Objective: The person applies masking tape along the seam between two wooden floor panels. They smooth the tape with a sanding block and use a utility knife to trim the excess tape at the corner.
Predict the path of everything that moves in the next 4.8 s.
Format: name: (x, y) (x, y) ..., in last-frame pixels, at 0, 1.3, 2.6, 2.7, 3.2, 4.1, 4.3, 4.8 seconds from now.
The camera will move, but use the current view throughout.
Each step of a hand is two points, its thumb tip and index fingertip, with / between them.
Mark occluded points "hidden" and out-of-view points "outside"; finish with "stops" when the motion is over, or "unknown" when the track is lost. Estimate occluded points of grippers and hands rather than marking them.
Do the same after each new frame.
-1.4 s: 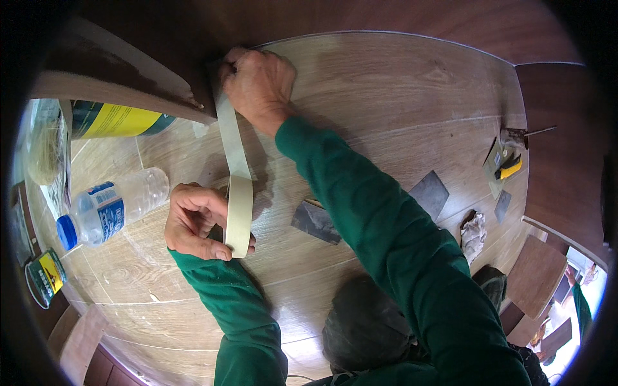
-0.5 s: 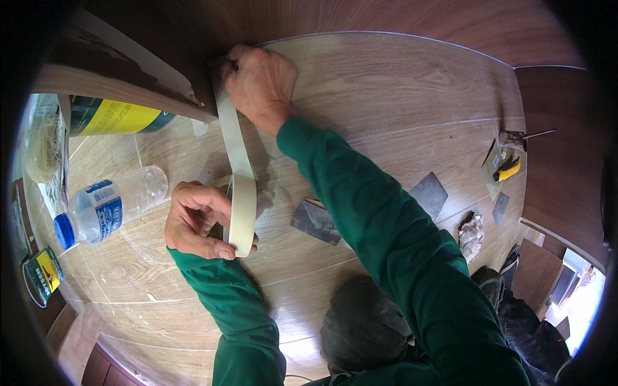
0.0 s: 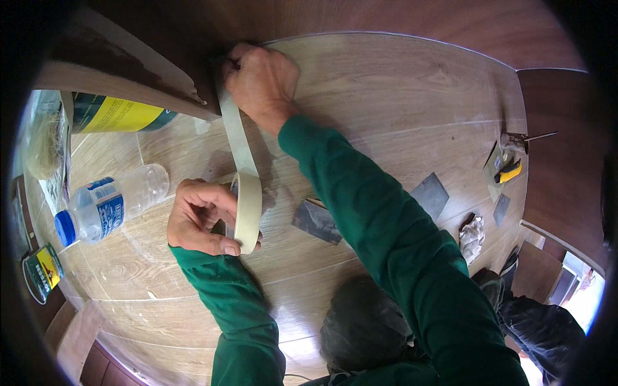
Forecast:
roll of cream masking tape: (247, 213) (244, 214) (247, 219) (248, 219) (251, 211) (232, 215) (236, 218) (226, 224)
left hand: (231, 254)/(243, 216) (228, 254)/(239, 217) (230, 259)/(243, 221) (232, 258)/(243, 221) (234, 248)/(246, 211) (214, 250)/(230, 217) (217, 252)/(234, 219) (208, 258)/(227, 219)
right hand: (226, 64)/(233, 63) (230, 64)/(237, 62) (226, 67)/(237, 67) (227, 67)/(240, 65) (244, 74)/(238, 65) (239, 80)/(236, 75) (241, 79)/(235, 71) (244, 78)/(233, 67)

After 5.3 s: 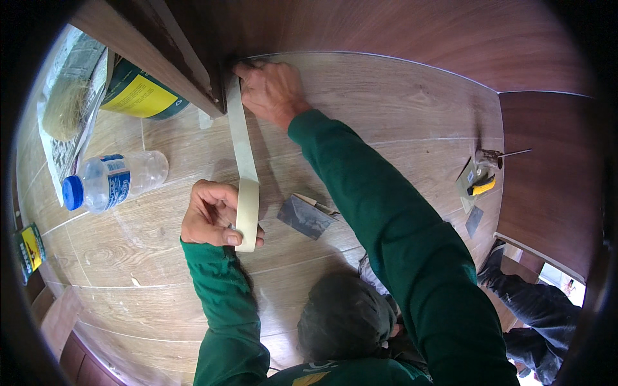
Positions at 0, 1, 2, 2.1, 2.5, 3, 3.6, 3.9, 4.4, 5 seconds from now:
left hand: (230, 240)/(247, 208) (228, 241)/(237, 214) (235, 242)/(241, 217) (237, 241)/(242, 218) (238, 239)/(243, 216) (240, 237)/(245, 213) (242, 235)/(246, 211) (240, 237)/(245, 212) (237, 237)/(242, 213) (234, 240)/(241, 215)
right hand: (245, 84)/(240, 74) (235, 92)/(238, 72) (234, 93)/(239, 70) (234, 92)/(239, 69) (230, 95)/(238, 72) (237, 86)/(234, 80) (237, 87)/(235, 71) (239, 105)/(240, 73) (232, 108)/(238, 71) (234, 112)/(238, 74)

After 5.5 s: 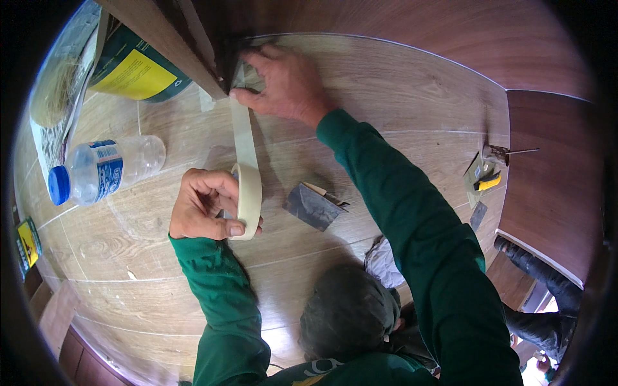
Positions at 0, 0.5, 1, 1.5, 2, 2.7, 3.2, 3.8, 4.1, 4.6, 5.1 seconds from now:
roll of cream masking tape: (248, 202) (250, 200) (246, 191) (251, 185) (255, 179) (253, 185) (251, 178) (249, 182) stops
large gray metal scraper plate: hidden hidden hidden hidden (394, 219) (394, 219) (408, 197) (387, 169) (227, 79) (239, 111) (218, 112)
left hand: (235, 233)/(243, 205) (240, 227)/(244, 200) (237, 212)/(244, 187) (241, 199)/(250, 177) (244, 189)/(252, 170) (247, 195)/(257, 175) (243, 189)/(253, 169) (242, 197)/(252, 174) (245, 201)/(254, 176) (254, 200)/(258, 177) (255, 200)/(259, 175)
right hand: (236, 96)/(245, 57) (234, 102)/(241, 60) (246, 91)/(239, 83) (265, 88)/(244, 81) (278, 112)/(250, 102) (289, 112)/(266, 88) (401, 202)/(429, 159) (393, 162)/(395, 151) (278, 87)/(272, 78) (278, 106)/(273, 89) (262, 99)/(255, 92)

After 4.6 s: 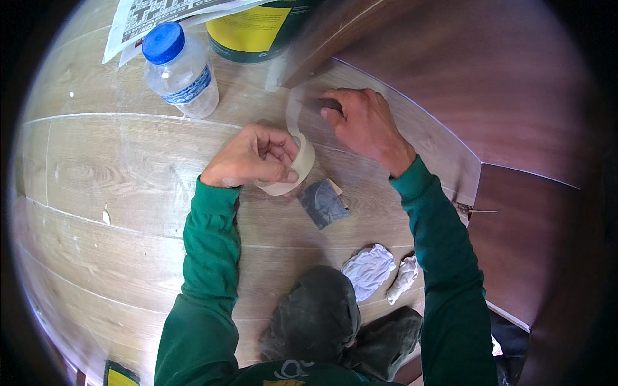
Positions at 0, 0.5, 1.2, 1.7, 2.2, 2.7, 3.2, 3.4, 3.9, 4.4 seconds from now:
roll of cream masking tape: (291, 164) (291, 164) (291, 160) (249, 140) (271, 149) (281, 150) (271, 160) (274, 158) (275, 152) (258, 155)
large gray metal scraper plate: (323, 103) (306, 96) (372, 142) (350, 149) (391, 209) (363, 214) (378, 198) stops
left hand: (289, 179)/(296, 162) (291, 179)/(298, 161) (289, 172)/(296, 155) (199, 159)/(234, 144) (214, 154)/(252, 145) (242, 167)/(267, 151) (224, 183)/(254, 168) (227, 179)/(257, 164) (225, 169)/(255, 155) (208, 135)/(231, 155)
right hand: (327, 115)/(325, 100) (319, 104)/(313, 96) (378, 142)/(363, 119) (342, 140)/(302, 92) (379, 177)/(379, 170) (368, 181)/(372, 179) (293, 120)/(292, 101) (283, 114)/(282, 92) (320, 124)/(321, 114) (309, 125)/(313, 116)

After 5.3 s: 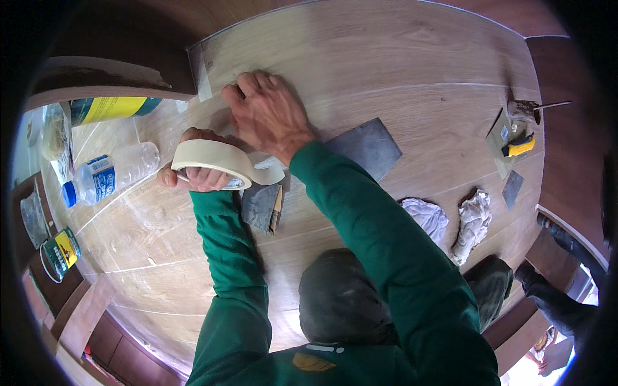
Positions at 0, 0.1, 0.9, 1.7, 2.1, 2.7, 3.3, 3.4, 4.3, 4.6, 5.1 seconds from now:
roll of cream masking tape: (212, 164) (215, 163) (208, 180) (188, 185) (177, 189) (185, 192) (195, 192) (196, 192) (190, 186) (207, 182) (203, 186)
large gray metal scraper plate: (367, 151) (367, 151) (367, 151) (367, 151) (367, 151) (367, 151) (357, 177) (358, 177) (361, 156) (359, 148) (333, 160)
left hand: (167, 184)/(184, 172) (168, 183)/(186, 170) (166, 206)/(182, 193) (163, 214)/(187, 193) (162, 213)/(184, 193) (165, 219)/(192, 197) (168, 224)/(189, 201) (169, 223)/(190, 199) (164, 222)/(192, 196) (173, 216)/(187, 194) (167, 221)/(182, 203)
right hand: (235, 111)/(237, 97) (236, 111)/(237, 96) (206, 80)/(211, 74) (209, 96)/(216, 84) (219, 95)/(217, 88) (400, 167)/(434, 115) (368, 199)/(415, 139) (369, 199)/(415, 139) (357, 182)/(403, 117) (359, 175)/(409, 113) (355, 164)/(373, 137)

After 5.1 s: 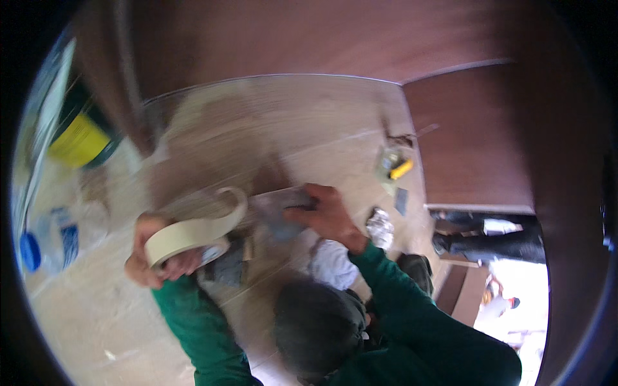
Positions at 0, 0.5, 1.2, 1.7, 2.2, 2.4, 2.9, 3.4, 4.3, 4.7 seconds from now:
roll of cream masking tape: (187, 244) (190, 249) (184, 253) (184, 251) (186, 252) (180, 247) (173, 205) (213, 178) (212, 167) (197, 146)
large gray metal scraper plate: (281, 211) (173, 179) (156, 181) (160, 184) (157, 173) (243, 189) (289, 214) stops
left hand: (150, 288)/(166, 265) (166, 299)/(187, 264) (161, 301)/(190, 263) (162, 301)/(190, 263) (164, 299)/(190, 266) (156, 291)/(182, 262) (192, 223)/(183, 216) (174, 190)/(162, 183) (158, 192)/(155, 179) (142, 181)/(139, 174)
right hand: (291, 214)/(299, 192) (227, 187)/(195, 170) (196, 203)/(172, 175) (210, 192)/(178, 174) (208, 171)/(179, 164) (257, 192)/(243, 178) (209, 170)/(212, 167) (218, 192)/(221, 183) (200, 174)/(203, 160) (192, 165)/(185, 155)

